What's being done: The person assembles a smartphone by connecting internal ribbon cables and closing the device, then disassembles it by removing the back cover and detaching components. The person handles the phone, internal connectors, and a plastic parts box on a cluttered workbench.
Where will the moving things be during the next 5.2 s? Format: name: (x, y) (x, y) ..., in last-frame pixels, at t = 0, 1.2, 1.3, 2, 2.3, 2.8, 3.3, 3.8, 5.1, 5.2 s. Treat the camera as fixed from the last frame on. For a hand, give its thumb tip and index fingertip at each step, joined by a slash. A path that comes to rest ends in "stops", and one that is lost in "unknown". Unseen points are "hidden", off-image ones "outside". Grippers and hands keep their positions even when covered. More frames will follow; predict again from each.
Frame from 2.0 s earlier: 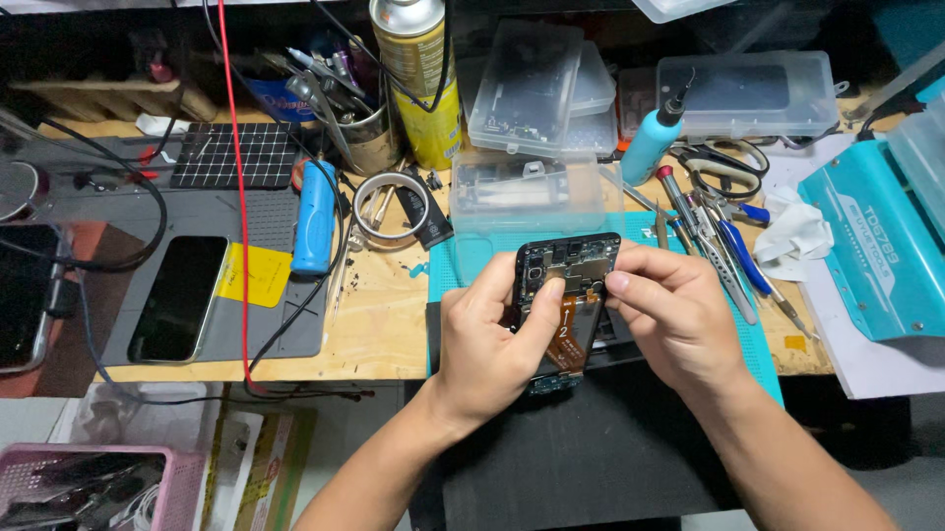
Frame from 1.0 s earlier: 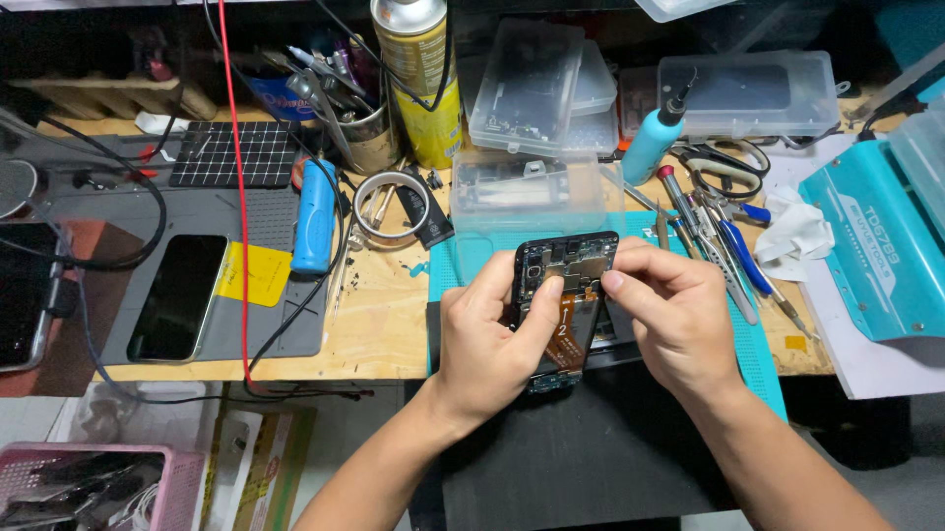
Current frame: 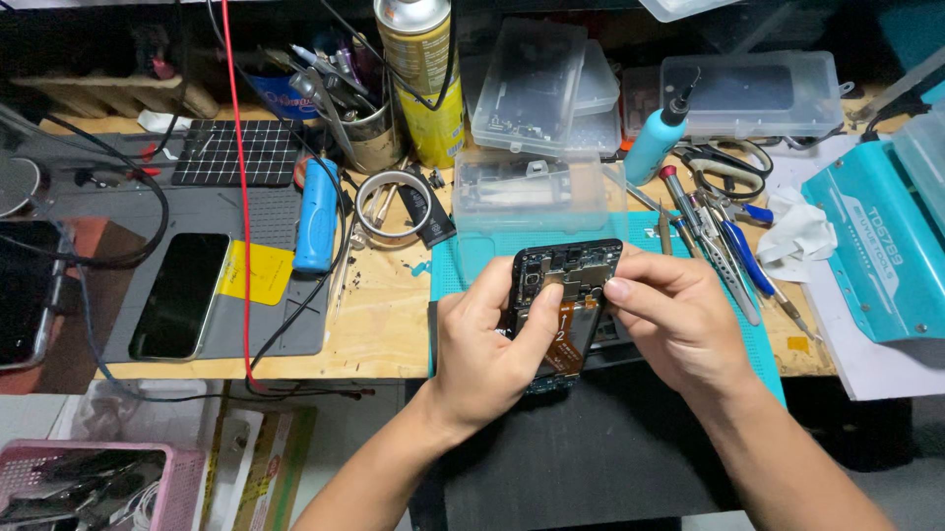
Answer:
opened smartphone with orange ribbon cables: (565, 311) (556, 307) (555, 307) (548, 307) (548, 308) (540, 306) (537, 279) (548, 254) (514, 234) (513, 235)
left hand: (554, 289)/(551, 274) (583, 295)/(552, 265) (584, 296)/(552, 267) (582, 299)/(549, 276) (581, 300)/(548, 277) (572, 297)/(543, 275) (504, 221)/(512, 196) (547, 259)/(546, 229) (556, 280)/(545, 251) (567, 288)/(554, 256)
right hand: (617, 287)/(601, 279) (603, 297)/(596, 291) (602, 298)/(595, 291) (597, 306)/(596, 296) (597, 308)/(596, 300) (589, 303)/(586, 294) (571, 304)/(561, 273) (613, 280)/(589, 265) (588, 307)/(587, 291) (588, 309)/(584, 293)

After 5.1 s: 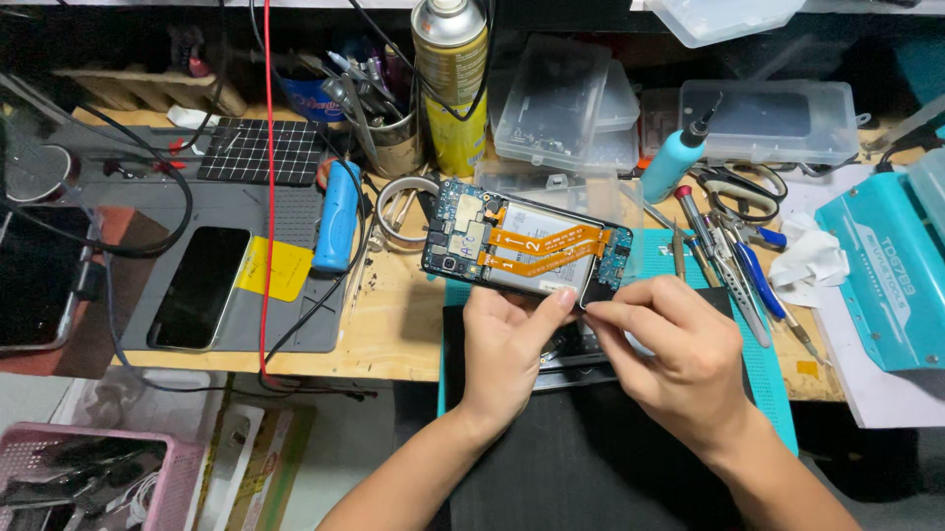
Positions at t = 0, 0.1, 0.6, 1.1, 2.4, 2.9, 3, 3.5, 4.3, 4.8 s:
left hand: (567, 292)/(557, 263) (578, 301)/(566, 268) (579, 309)/(554, 261) (583, 307)/(557, 259) (579, 297)/(562, 258) (572, 291)/(561, 254) (570, 289)/(558, 253) (577, 311)/(548, 252) (562, 299)/(530, 253) (567, 298)/(535, 255)
right hand: (598, 321)/(598, 305) (597, 323)/(595, 307) (620, 283)/(630, 239) (613, 281)/(604, 262) (606, 275)/(601, 253) (593, 295)/(592, 249) (591, 300)/(593, 251) (591, 309)/(586, 268) (588, 320)/(594, 307) (587, 316)/(594, 308)

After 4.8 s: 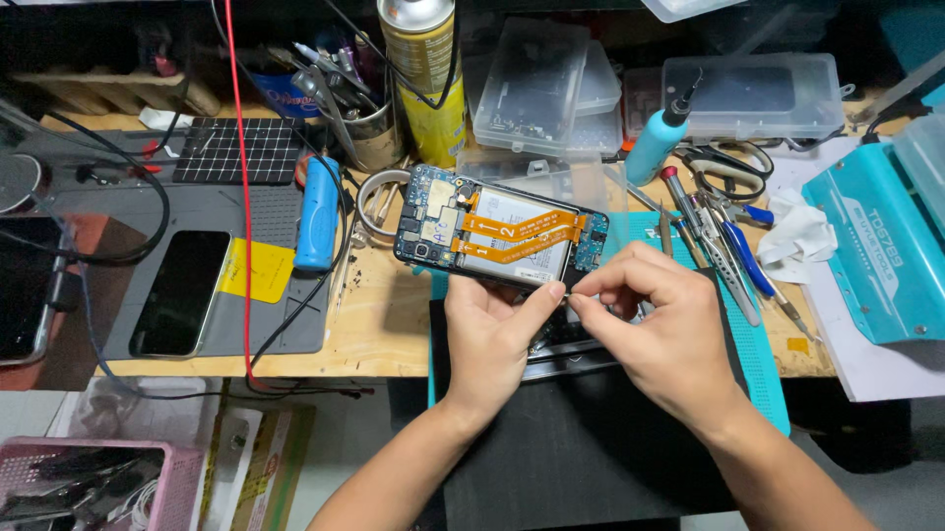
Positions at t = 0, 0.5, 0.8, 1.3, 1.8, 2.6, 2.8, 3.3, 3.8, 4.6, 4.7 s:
opened smartphone with orange ribbon cables: (502, 232) (498, 231) (495, 221) (442, 222) (424, 226) (398, 239) (402, 239) (436, 261) (479, 264) (517, 256) (515, 258)
silver-gray phone housing frame: hidden hidden hidden (570, 318) (563, 321) (575, 308) (579, 296) (624, 248) (634, 248) (594, 261) (594, 261)
left hand: (557, 286)/(523, 244) (552, 289)/(514, 242) (551, 281)/(511, 236) (489, 268)/(464, 223) (457, 267)/(442, 220) (391, 257)/(400, 231) (395, 257)/(403, 231) (426, 278)/(433, 231) (470, 277)/(483, 230) (523, 280)/(515, 232) (526, 281)/(512, 232)
right hand: (578, 303)/(585, 295) (581, 294)/(585, 273) (581, 288)/(578, 264) (603, 306)/(598, 286) (601, 355)/(596, 339) (624, 297)/(606, 271) (634, 279)/(611, 259) (698, 232)/(677, 201) (703, 206)/(679, 193) (597, 320)/(606, 310) (596, 331)/(604, 322)

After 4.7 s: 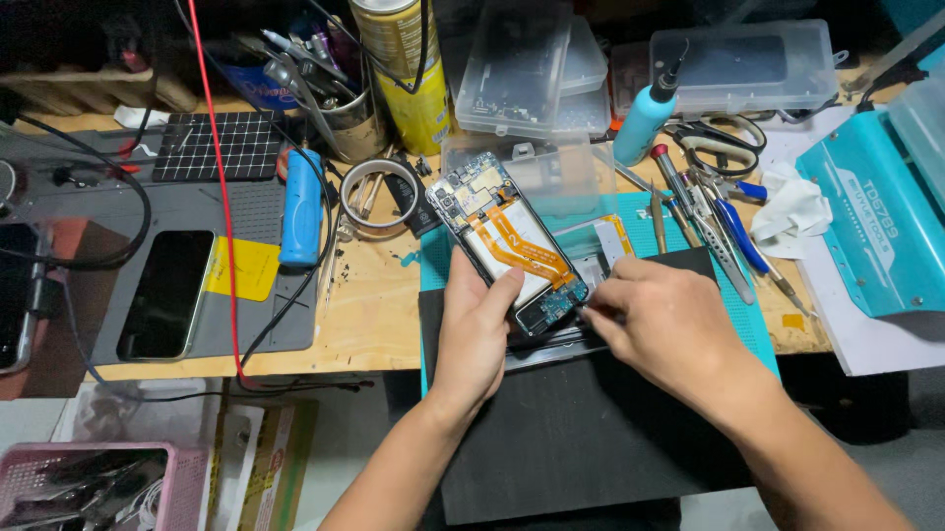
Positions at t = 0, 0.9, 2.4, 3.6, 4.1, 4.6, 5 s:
opened smartphone with orange ribbon cables: (506, 245) (505, 242) (497, 237) (493, 232) (501, 231) (504, 226) (506, 224)
left hand: (518, 267)/(503, 218) (517, 279)/(503, 219) (534, 276)/(512, 237) (537, 292)/(502, 241) (541, 297)/(508, 240) (543, 294)/(512, 238) (541, 293)/(512, 231)
right hand: (591, 314)/(600, 305) (582, 315)/(588, 301) (588, 316)/(564, 275) (568, 302)/(546, 271) (570, 303)/(550, 284) (568, 303)/(548, 286) (577, 295)/(552, 277)

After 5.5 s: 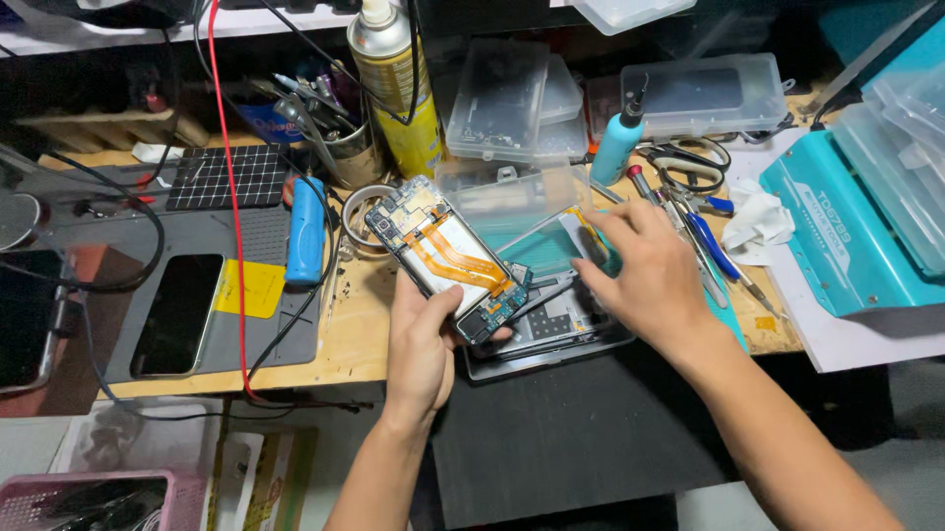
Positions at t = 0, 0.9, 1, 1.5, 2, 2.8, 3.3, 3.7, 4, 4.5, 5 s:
opened smartphone with orange ribbon cables: (447, 260) (489, 251) (507, 250) (533, 249) (535, 249) (512, 251) (526, 263) (543, 251) (564, 265) (563, 269) (562, 280)
silver-gray phone housing frame: (543, 258) (603, 205) (585, 215) (539, 242) (535, 245) (511, 249) (524, 261) (540, 248) (562, 262) (561, 266) (560, 277)
left hand: (453, 287)/(445, 241) (478, 267)/(489, 233) (498, 268)/(513, 238) (503, 270)/(540, 257) (504, 270)/(547, 255) (489, 266)/(518, 245) (482, 252)/(513, 244) (510, 253)/(526, 262) (541, 276)/(541, 242) (542, 287)/(538, 255) (542, 296)/(538, 277)
right hand: (582, 264)/(582, 216) (596, 257)/(627, 160) (578, 266)/(612, 174) (535, 308)/(572, 215) (536, 308)/(572, 218) (584, 258)/(578, 240) (590, 287)/(580, 269) (600, 268)/(608, 253) (611, 273)/(616, 250) (604, 283)/(604, 253) (600, 292)/(600, 269)

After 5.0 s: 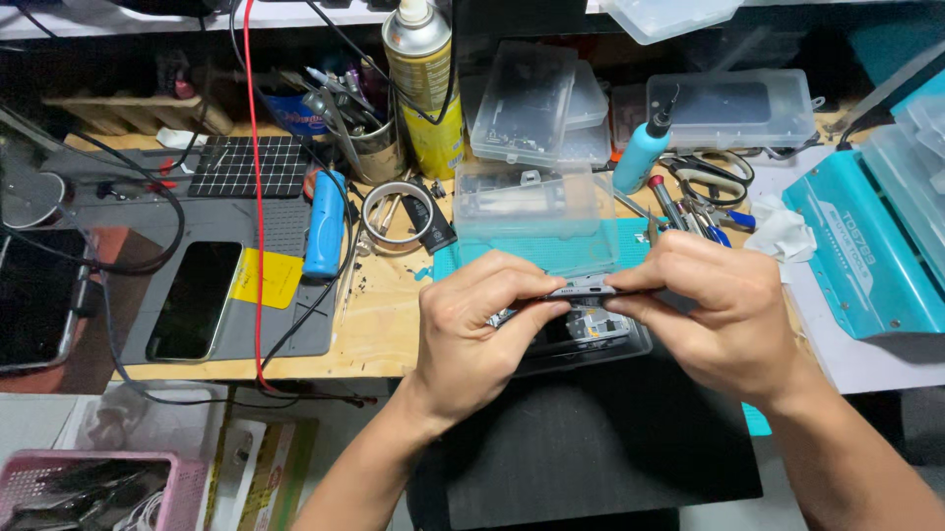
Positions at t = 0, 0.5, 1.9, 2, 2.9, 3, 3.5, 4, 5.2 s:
opened smartphone with orange ribbon cables: (579, 288) (587, 288) (563, 277) (559, 282) (573, 288) (579, 290) (593, 283) (601, 290) (575, 279)
silver-gray phone housing frame: (579, 285) (590, 285) (566, 274) (562, 279) (576, 285) (581, 288) (596, 278) (601, 286) (575, 276)
left hand: (558, 302)/(555, 283) (590, 292)/(584, 270) (528, 280)/(531, 257) (546, 291)/(550, 268) (557, 299)/(564, 274) (559, 301)/(567, 279) (576, 293)/(576, 266) (573, 302)/(589, 284) (514, 286)/(511, 263)
right hand: (615, 301)/(617, 279) (615, 299)/(613, 272) (601, 292)/(609, 272) (585, 292)/(591, 272) (602, 296)/(602, 270) (603, 300)/(603, 279) (624, 301)/(632, 265) (622, 300)/(628, 288) (621, 284)/(633, 264)

